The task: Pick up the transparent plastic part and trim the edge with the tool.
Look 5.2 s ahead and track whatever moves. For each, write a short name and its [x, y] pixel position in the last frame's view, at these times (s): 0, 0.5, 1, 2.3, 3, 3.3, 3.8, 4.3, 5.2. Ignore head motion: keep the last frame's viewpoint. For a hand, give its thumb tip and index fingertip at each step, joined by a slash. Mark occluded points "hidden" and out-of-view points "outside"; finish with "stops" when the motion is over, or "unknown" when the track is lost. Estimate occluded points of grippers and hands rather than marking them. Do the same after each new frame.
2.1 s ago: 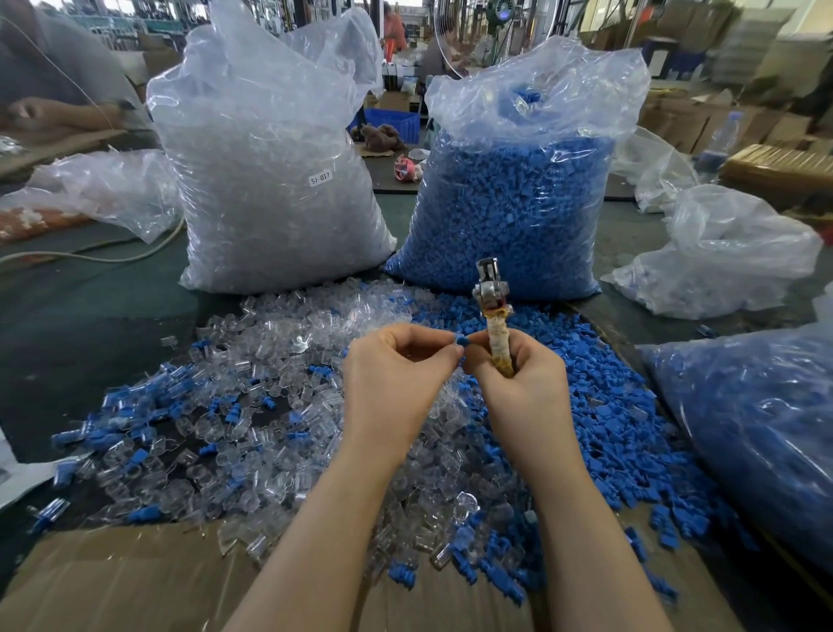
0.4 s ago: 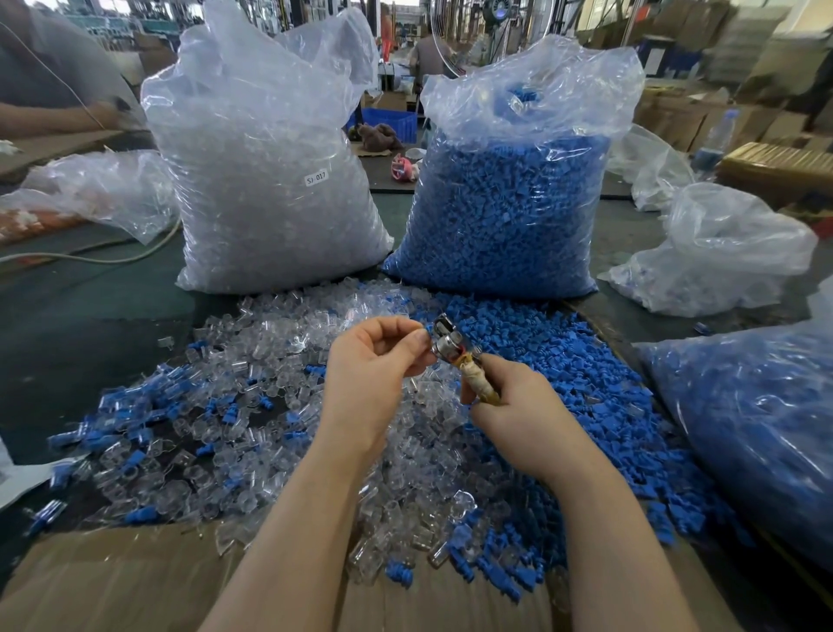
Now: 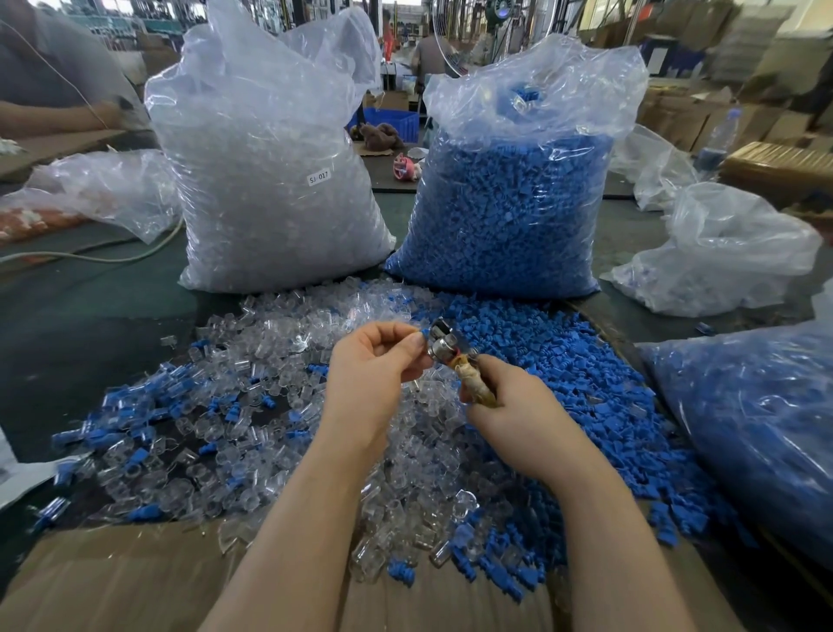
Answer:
metal pliers with taped handle: [459, 361] [500, 359] [495, 377] [494, 344] [496, 314] [499, 313] [498, 314] [491, 313] [474, 352]
small clear plastic part: hidden hidden hidden [399, 390] [447, 356] [456, 346] [455, 340] [457, 335] [438, 327]
right hand: [472, 402]/[467, 403] [507, 392]/[513, 399] [498, 407]/[513, 409] [488, 368]/[503, 380] [467, 340]/[473, 353] [468, 339]/[474, 353] [470, 336]/[476, 348] [466, 343]/[468, 347] [459, 397]/[459, 384]

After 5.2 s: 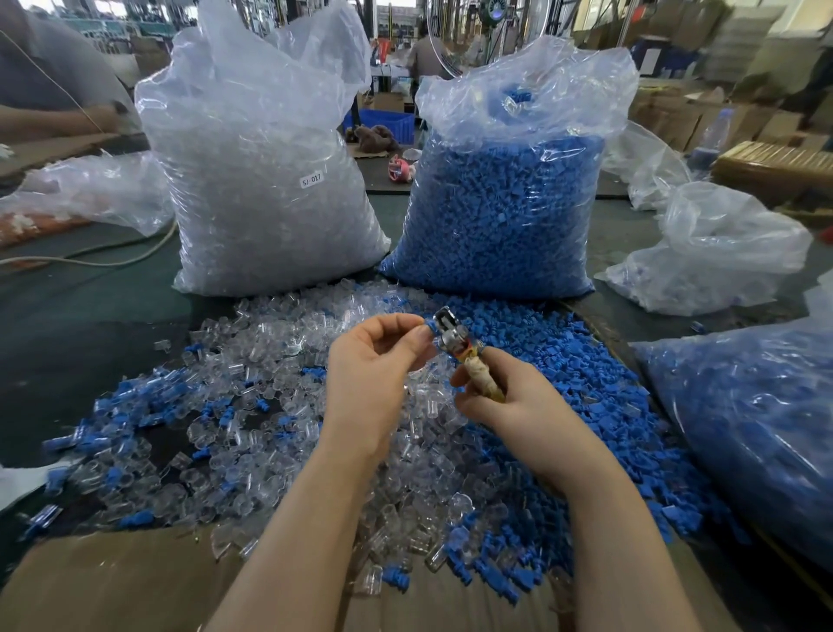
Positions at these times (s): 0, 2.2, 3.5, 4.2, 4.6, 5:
metal pliers with taped handle: [467, 353] [493, 369] [479, 372] [493, 332] [485, 326] [476, 327]
small clear plastic part: hidden hidden hidden [415, 357] [437, 346] [437, 343]
left hand: [426, 333]/[427, 326] [175, 338]/[191, 335] [381, 380]/[379, 391] [419, 352]/[411, 360] [436, 350]/[428, 350] [436, 351]/[433, 347]
right hand: [452, 398]/[452, 385] [501, 397]/[511, 396] [485, 396]/[502, 396] [470, 358]/[480, 362] [457, 349]/[467, 361] [448, 351]/[461, 363]

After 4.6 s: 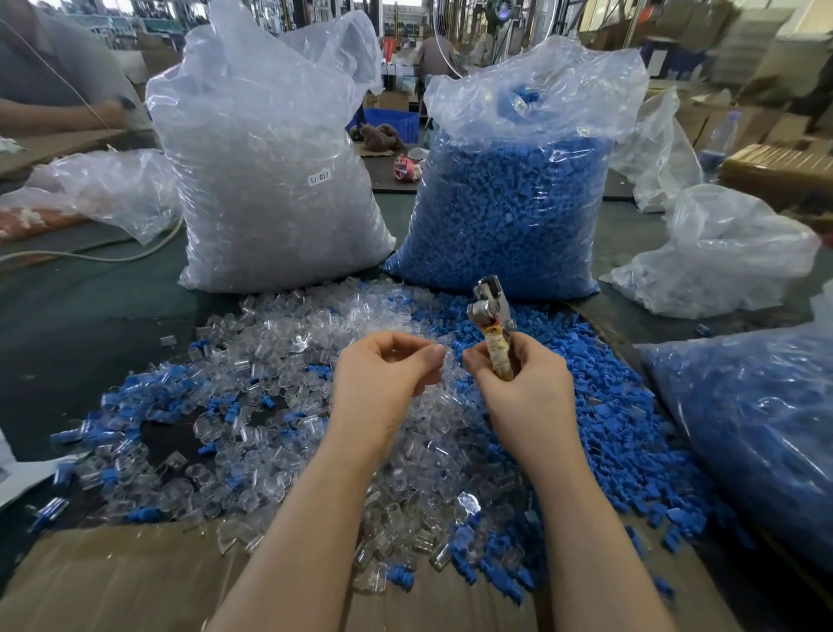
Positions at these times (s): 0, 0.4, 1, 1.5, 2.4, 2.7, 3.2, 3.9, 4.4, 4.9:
metal pliers with taped handle: [493, 326] [484, 327] [487, 326] [477, 345] [466, 358] [473, 353] [516, 367] [492, 381] [498, 366] [508, 339]
small clear plastic part: [445, 345] [445, 343] [454, 348] [442, 335] [435, 335] [365, 307] hidden hidden hidden hidden
left hand: [444, 349]/[435, 349] [444, 351]/[441, 346] [454, 353]/[460, 346] [440, 341]/[437, 337] [429, 340]/[429, 335] [366, 320]/[364, 314] unknown
right hand: [464, 349]/[475, 361] [456, 350]/[469, 362] [464, 360]/[464, 363] [458, 386]/[455, 377] [467, 400]/[461, 396] [470, 390]/[470, 390] [524, 393]/[535, 400] [506, 408]/[514, 406] [499, 384]/[518, 397] [490, 364]/[495, 372]

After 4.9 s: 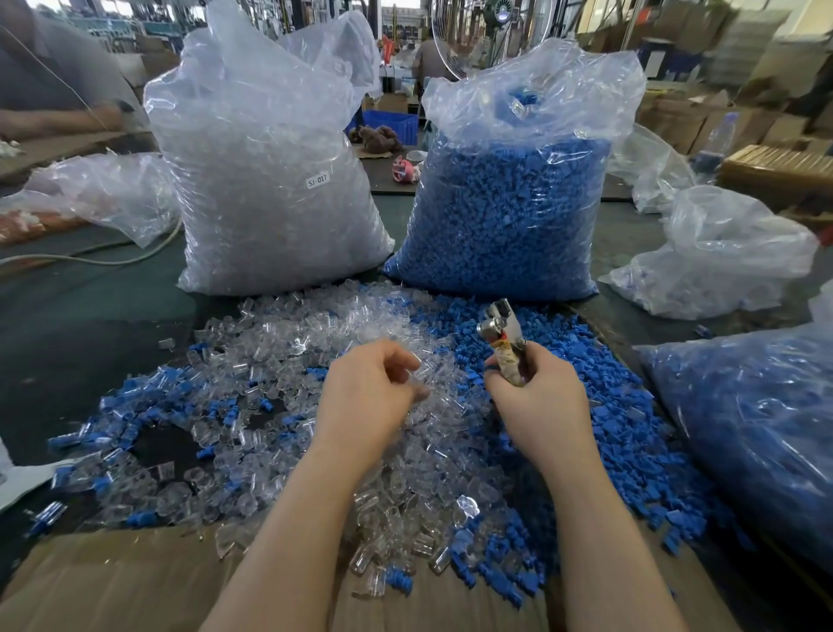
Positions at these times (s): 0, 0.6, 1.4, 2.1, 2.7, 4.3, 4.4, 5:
metal pliers with taped handle: [505, 341] [515, 324] [495, 327] [478, 354] [473, 363] [505, 373] [501, 378] [493, 383]
small clear plastic part: [419, 375] [439, 348] [456, 347] [435, 335] [439, 339] hidden hidden hidden
left hand: [425, 386]/[418, 366] [444, 365]/[432, 354] [458, 360]/[452, 355] [430, 341]/[429, 340] [435, 348]/[434, 345] unknown
right hand: [488, 366]/[493, 375] [472, 349]/[478, 350] [462, 347]/[469, 353] [462, 386]/[463, 381] [473, 406]/[460, 398] [512, 396]/[522, 402] [507, 400]/[520, 400] [498, 407]/[511, 408]

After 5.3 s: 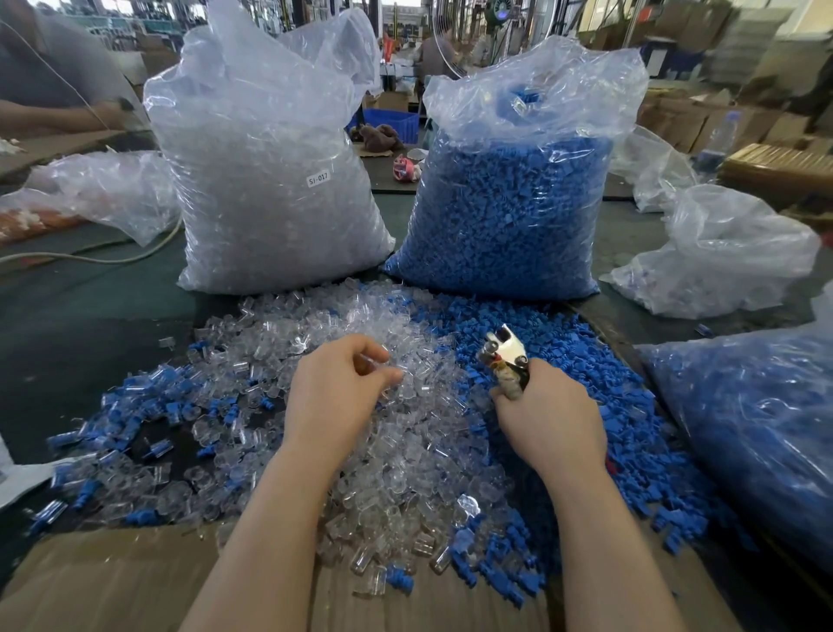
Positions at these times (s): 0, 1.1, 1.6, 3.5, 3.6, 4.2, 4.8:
metal pliers with taped handle: [505, 361] [503, 328] [494, 328] [474, 364] [472, 363] [512, 355] [518, 370]
small clear plastic part: [394, 366] [445, 342] [456, 346] [445, 338] [444, 338] hidden hidden
left hand: [403, 366]/[391, 360] [441, 343]/[436, 343] [454, 353]/[449, 352] [441, 346]/[441, 340] [441, 346]/[441, 342] unknown
right hand: [496, 379]/[518, 390] [472, 346]/[478, 359] [463, 349]/[476, 357] [478, 404]/[464, 392] [476, 403]/[462, 393] [507, 382]/[519, 389] [525, 392]/[539, 392]

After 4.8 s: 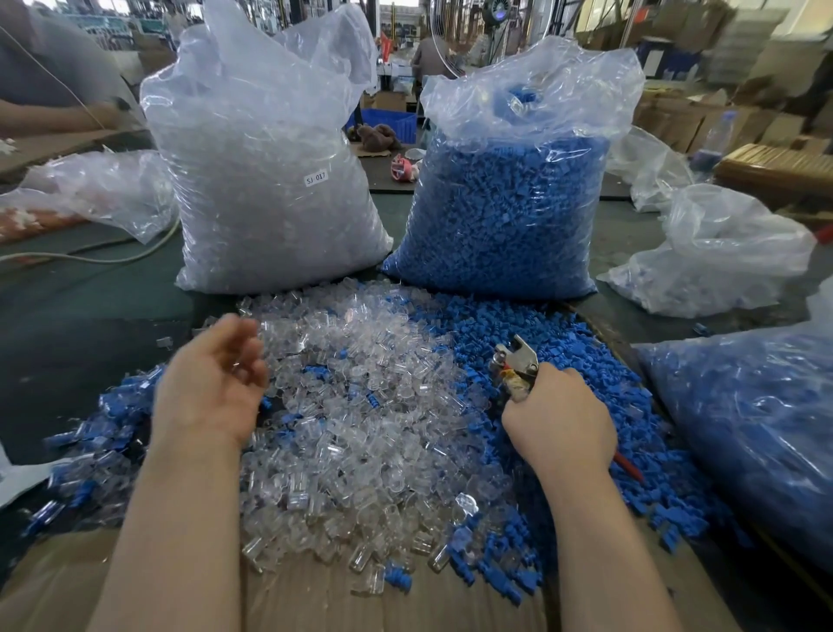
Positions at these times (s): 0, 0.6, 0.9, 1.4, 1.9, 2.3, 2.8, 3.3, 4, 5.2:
metal pliers with taped handle: [514, 369] [500, 379] [499, 378] [501, 379] [507, 357] [508, 344] [503, 335] [488, 334] [488, 332] [472, 358]
small clear plastic part: hidden hidden hidden [388, 374] [423, 350] [435, 345] [426, 343] [446, 345] [454, 351] [444, 338]
left hand: [232, 319]/[241, 318] [391, 405]/[385, 371] [393, 406]/[400, 368] [399, 381]/[389, 363] [418, 363]/[418, 347] [430, 359]/[432, 344] [424, 352]/[424, 342] [444, 352]/[440, 346] [453, 354]/[457, 342] [438, 343]/[440, 336]
right hand: [521, 391]/[534, 390] [506, 406]/[520, 404] [508, 405]/[520, 403] [510, 404]/[523, 410] [511, 377]/[524, 392] [491, 361]/[506, 373] [470, 354]/[479, 355] [455, 353]/[471, 364] [461, 360]/[464, 364] [470, 392]/[462, 384]

